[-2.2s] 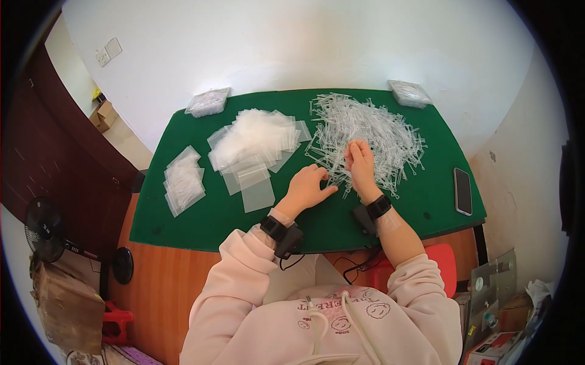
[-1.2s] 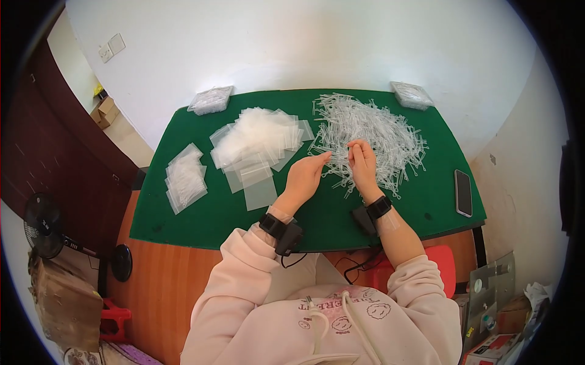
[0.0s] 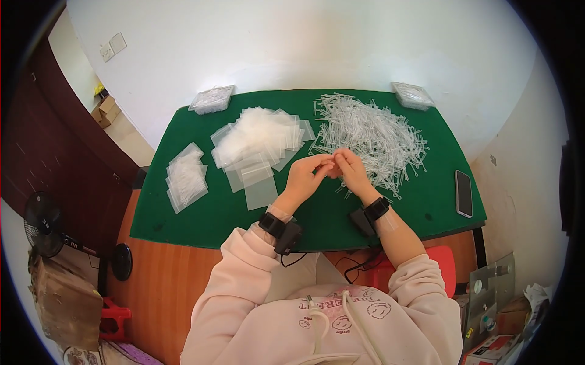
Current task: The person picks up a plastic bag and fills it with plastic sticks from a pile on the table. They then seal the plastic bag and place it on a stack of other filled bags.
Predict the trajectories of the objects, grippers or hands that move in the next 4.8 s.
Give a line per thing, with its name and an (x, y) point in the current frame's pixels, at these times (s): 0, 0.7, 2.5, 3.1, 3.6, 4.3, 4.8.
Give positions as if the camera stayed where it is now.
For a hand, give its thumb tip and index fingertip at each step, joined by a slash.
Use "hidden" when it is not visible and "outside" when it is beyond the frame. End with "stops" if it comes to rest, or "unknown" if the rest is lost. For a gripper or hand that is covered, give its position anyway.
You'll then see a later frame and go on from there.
bunch of clear plastic sticks: (335, 162) (327, 161) (327, 161) (327, 159) (355, 147) (359, 149) (351, 156)
left hand: (328, 166)/(329, 155) (326, 164)/(325, 152) (324, 163)/(323, 152) (325, 166)/(322, 162) (330, 182)/(325, 178) (329, 141)/(331, 146) (349, 164)/(344, 164)
right hand: (338, 154)/(331, 157) (331, 162)/(323, 163) (329, 164)/(321, 168) (335, 157)/(326, 155) (357, 143)/(351, 137) (365, 142)/(361, 140) (355, 147)/(351, 146)

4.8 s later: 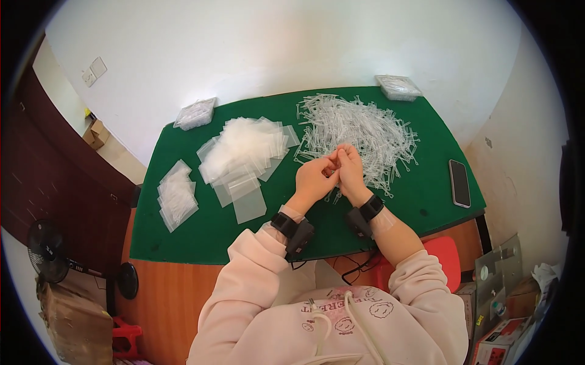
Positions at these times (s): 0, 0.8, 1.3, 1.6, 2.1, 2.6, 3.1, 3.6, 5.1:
bunch of clear plastic sticks: (336, 158) (321, 159) (320, 157) (330, 157) (342, 148) (332, 158) (325, 157) stops
left hand: (335, 167)/(330, 166) (319, 151)/(326, 151) (311, 148)/(313, 141) (323, 171)/(325, 160) (316, 159)/(317, 155) (329, 163)/(329, 164) (325, 159)/(321, 156) (322, 156)/(311, 133) (318, 154)/(310, 139)
right hand: (340, 148)/(336, 147) (322, 158)/(316, 165) (326, 155)/(319, 157) (332, 150)/(326, 150) (343, 143)/(337, 140) (335, 149)/(329, 149) (330, 153)/(324, 155) (326, 156)/(319, 159) (327, 153)/(321, 154)

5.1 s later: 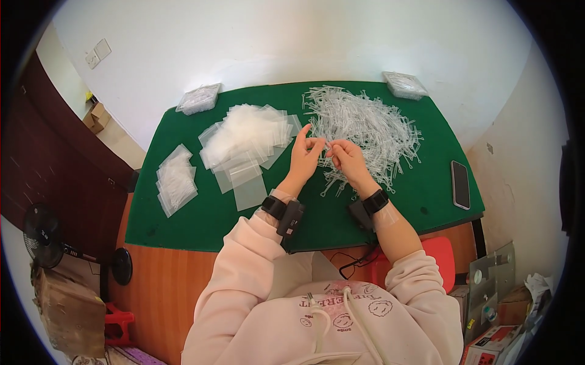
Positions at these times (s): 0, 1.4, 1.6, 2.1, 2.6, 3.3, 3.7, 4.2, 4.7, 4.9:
bunch of clear plastic sticks: (328, 148) (329, 148) (329, 148) (328, 148) (328, 149) (329, 148) (329, 146) (335, 148) (351, 142) (351, 142)
left hand: (324, 145)/(317, 130) (323, 142)/(317, 131) (324, 143)/(314, 128) (325, 145)/(316, 127) (326, 145)/(323, 130) (325, 144)/(326, 136) (326, 144)/(323, 131) (321, 151)/(318, 142) (320, 164)/(318, 160) (320, 161)/(317, 158)

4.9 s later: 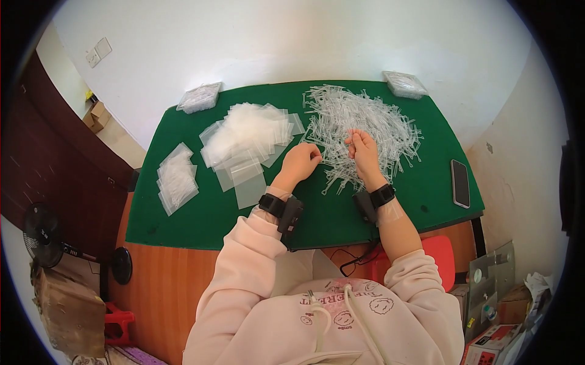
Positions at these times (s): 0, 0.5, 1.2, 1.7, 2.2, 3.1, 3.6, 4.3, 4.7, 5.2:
bunch of clear plastic sticks: (350, 141) (350, 141) (348, 141) (333, 147) (330, 145) (326, 146) (328, 145) (329, 148) stops
left hand: (319, 159)/(317, 157) (318, 171)/(312, 166) (306, 137)/(305, 135) (324, 151)/(322, 135) (326, 144)/(323, 135) (325, 142)/(324, 137) (327, 144)/(325, 140) (325, 145)/(323, 142) (327, 147)/(327, 147) (326, 147)/(326, 148)
right hand: (354, 133)/(348, 131) (353, 134)/(347, 132) (350, 135)/(344, 133) (338, 143)/(331, 143) (334, 145)/(328, 144) (329, 147)/(322, 148) (332, 144)/(325, 145) (333, 143)/(327, 145) stops

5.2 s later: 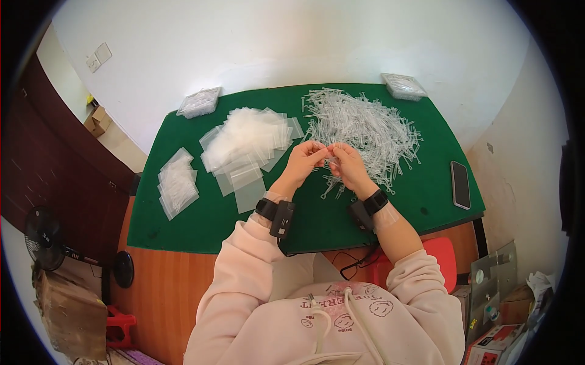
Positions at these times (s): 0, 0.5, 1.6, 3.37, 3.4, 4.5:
bunch of clear plastic sticks: (331, 153) (328, 154) (344, 159) (305, 179) (306, 179) (336, 153)
clear zip plastic bag: (250, 189) (250, 189) (250, 189) (258, 186) (263, 186) (302, 154)
left hand: (325, 151)/(325, 151) (324, 151)/(324, 149) (300, 171)/(298, 168) (246, 171)/(243, 169) (249, 169)/(246, 167) (285, 144)/(284, 142)
right hand: (334, 148)/(329, 149) (328, 153)/(323, 155) (342, 142)/(337, 145) (296, 180)/(301, 185) (296, 179)/(302, 185) (325, 153)/(329, 147)

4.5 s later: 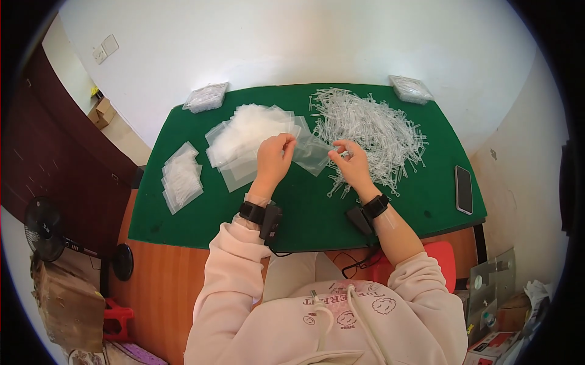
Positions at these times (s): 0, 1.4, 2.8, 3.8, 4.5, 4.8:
bunch of clear plastic sticks: (343, 153) (334, 163) (351, 158) (328, 172) (308, 172) (312, 167)
clear zip plastic bag: (310, 153) (305, 187) (315, 181) (319, 186) (309, 169) (312, 164)
left hand: (292, 142)/(291, 140) (310, 158)/(311, 166) (330, 183)/(325, 148) (339, 189)/(333, 150) (299, 143)/(312, 131) (294, 137)/(312, 135)
right hand: (331, 153)/(335, 147) (324, 167)/(323, 168) (364, 141)/(353, 147) (331, 157)/(332, 155) (319, 172)/(317, 171) (324, 167)/(326, 168)

